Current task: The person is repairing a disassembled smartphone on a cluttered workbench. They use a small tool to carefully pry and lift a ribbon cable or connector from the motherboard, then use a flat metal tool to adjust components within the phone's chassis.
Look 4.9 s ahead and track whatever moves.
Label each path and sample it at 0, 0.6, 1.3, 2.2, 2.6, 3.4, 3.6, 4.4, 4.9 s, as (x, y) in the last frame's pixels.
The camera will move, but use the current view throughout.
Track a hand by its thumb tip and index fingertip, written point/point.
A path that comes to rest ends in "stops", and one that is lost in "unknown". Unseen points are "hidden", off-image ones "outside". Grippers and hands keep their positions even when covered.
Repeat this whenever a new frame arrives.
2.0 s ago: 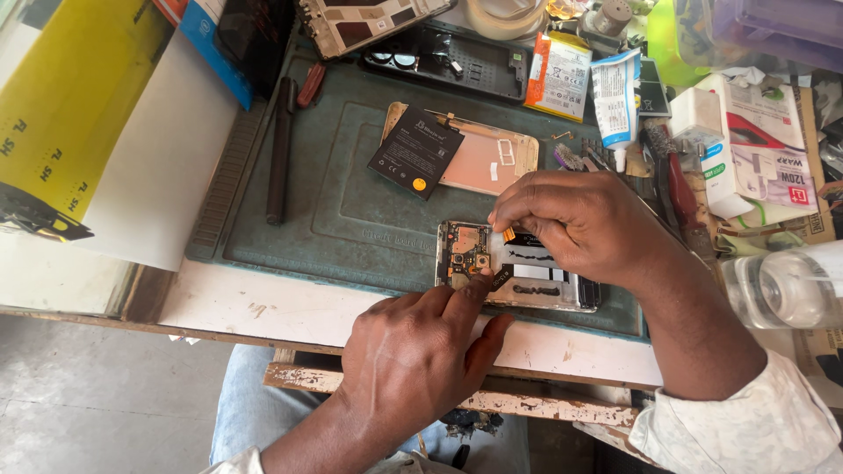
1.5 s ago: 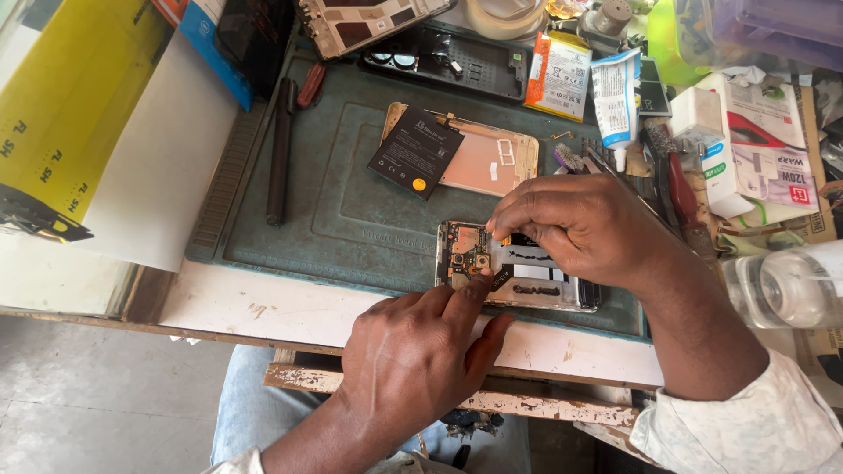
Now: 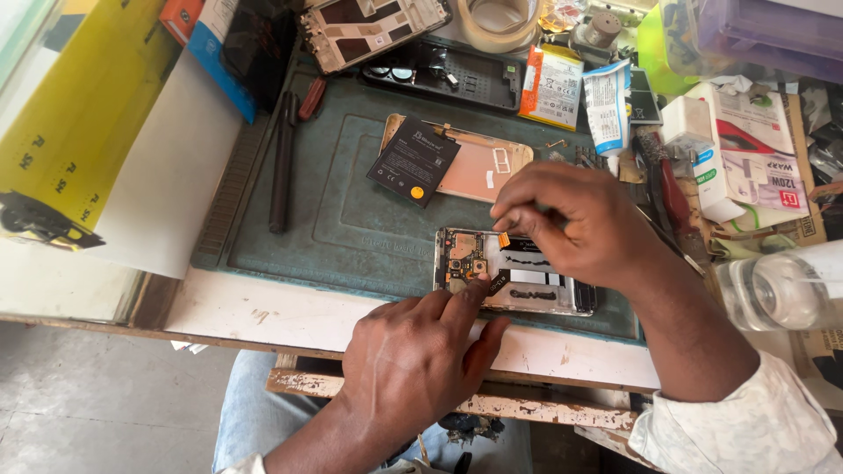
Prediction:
small black ribbon flex cable: (499, 280) (499, 280) (499, 280) (499, 280) (499, 280) hidden hidden (505, 298) (540, 288)
left hand: (500, 323)/(479, 279) (499, 324)/(480, 287) (499, 327)/(476, 285) (484, 320)/(466, 307) (449, 292)/(452, 281) (457, 255)/(460, 237) (462, 261)/(460, 244) (462, 260)/(461, 242) (500, 258)/(509, 242)
right hand: (515, 213)/(507, 216) (498, 259)/(497, 242) (511, 270)/(487, 246) (500, 254)/(495, 243) (512, 270)/(508, 258) (493, 319)/(504, 303) (490, 320)/(500, 299) (487, 326)/(504, 301) (555, 301)/(554, 297)

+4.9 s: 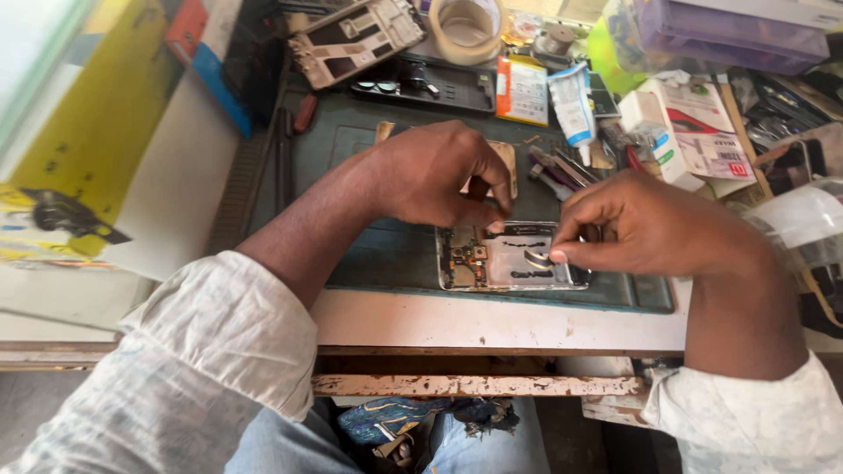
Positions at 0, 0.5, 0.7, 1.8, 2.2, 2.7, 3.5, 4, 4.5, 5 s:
left hand: (498, 229)/(504, 215) (528, 252)/(537, 247) (530, 254)/(536, 249) (527, 256)/(535, 252) (527, 259)/(534, 253) (526, 253)/(532, 249) (521, 252)/(529, 246) (529, 248)/(536, 244) (525, 245)/(531, 243) (516, 244)/(532, 229)
right hand: (553, 263)/(551, 262) (566, 235)/(554, 240) (571, 237)/(555, 235) (558, 259)/(548, 248) (555, 255)/(554, 247) (553, 251)/(548, 246) (552, 252)/(550, 253) (557, 252)/(555, 253) (564, 257)/(552, 250) (557, 263)/(551, 250)

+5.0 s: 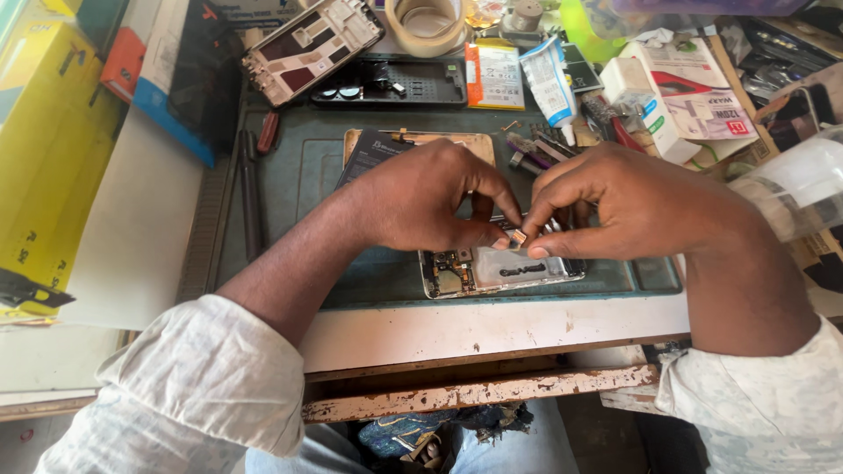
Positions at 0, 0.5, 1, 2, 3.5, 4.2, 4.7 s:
small black ribbon flex cable: (515, 238) (476, 274) (489, 266) (496, 268) (505, 274) stops
left hand: (493, 244)/(509, 226) (436, 211)/(439, 184) (445, 221)/(433, 194) (446, 239)/(435, 206) (441, 238)/(443, 200) stops
right hand: (536, 259)/(529, 247) (470, 264)/(444, 224) (481, 248)/(459, 229) (486, 255)/(481, 246) (484, 268)/(477, 262) stops

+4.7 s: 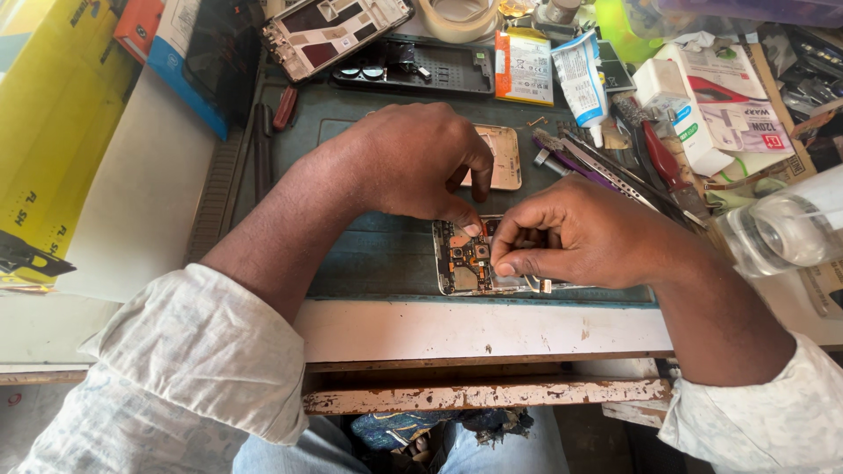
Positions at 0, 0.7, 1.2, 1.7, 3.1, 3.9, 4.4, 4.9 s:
small black ribbon flex cable: (532, 280) (533, 281) (532, 281) (525, 270) (522, 272) (523, 263) stops
right hand: (505, 274)/(499, 267) (505, 278)/(500, 270) (503, 276)/(498, 268) (513, 258)/(498, 257) (516, 263)/(499, 263) (513, 282)/(501, 271) (510, 289)/(500, 274) (507, 288)/(502, 270)

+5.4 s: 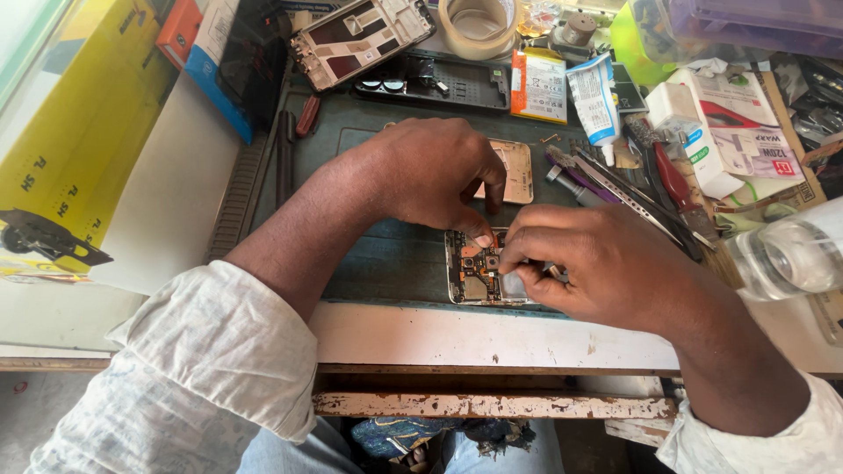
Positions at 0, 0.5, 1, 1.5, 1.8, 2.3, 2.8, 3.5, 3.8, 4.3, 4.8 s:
right hand: (520, 282)/(516, 268) (516, 283)/(507, 272) (518, 286)/(508, 276) (531, 298)/(509, 287) (525, 291)/(506, 280) (522, 280)/(509, 273) (527, 289)/(511, 277) (526, 282)/(512, 274) (524, 287)/(507, 278) stops

